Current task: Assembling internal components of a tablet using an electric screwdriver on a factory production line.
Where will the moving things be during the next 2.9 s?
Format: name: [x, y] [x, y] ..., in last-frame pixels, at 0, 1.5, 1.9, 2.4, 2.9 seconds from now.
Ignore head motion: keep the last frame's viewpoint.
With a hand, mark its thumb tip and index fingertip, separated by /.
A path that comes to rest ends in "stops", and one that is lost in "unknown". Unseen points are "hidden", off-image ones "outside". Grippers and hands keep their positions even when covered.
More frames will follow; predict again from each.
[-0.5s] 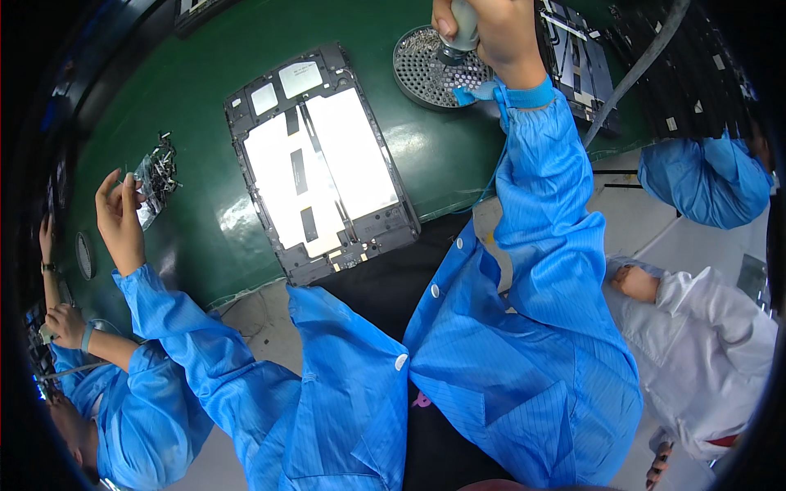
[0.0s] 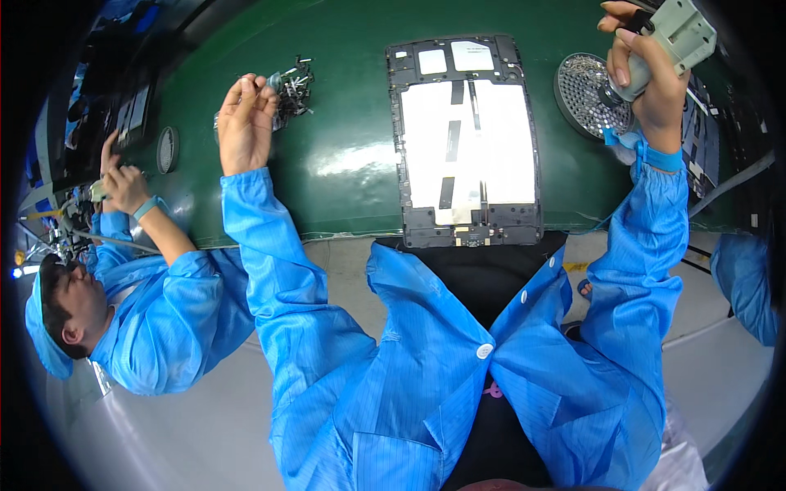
grey electric screwdriver: [651, 59] [617, 74] [609, 78] [611, 80] [613, 74]
small black flex cable part: [265, 83] [400, 28] [408, 39] [343, 24] [338, 19]
left hand: [243, 82]/[253, 75] [385, 25]/[388, 23] [393, 36]/[393, 29] [336, 23]/[336, 13] [332, 26]/[332, 16]
right hand: [631, 33]/[608, 8] [605, 27]/[588, 28] [603, 20]/[586, 29] [603, 21]/[588, 31] [601, 23]/[586, 13]

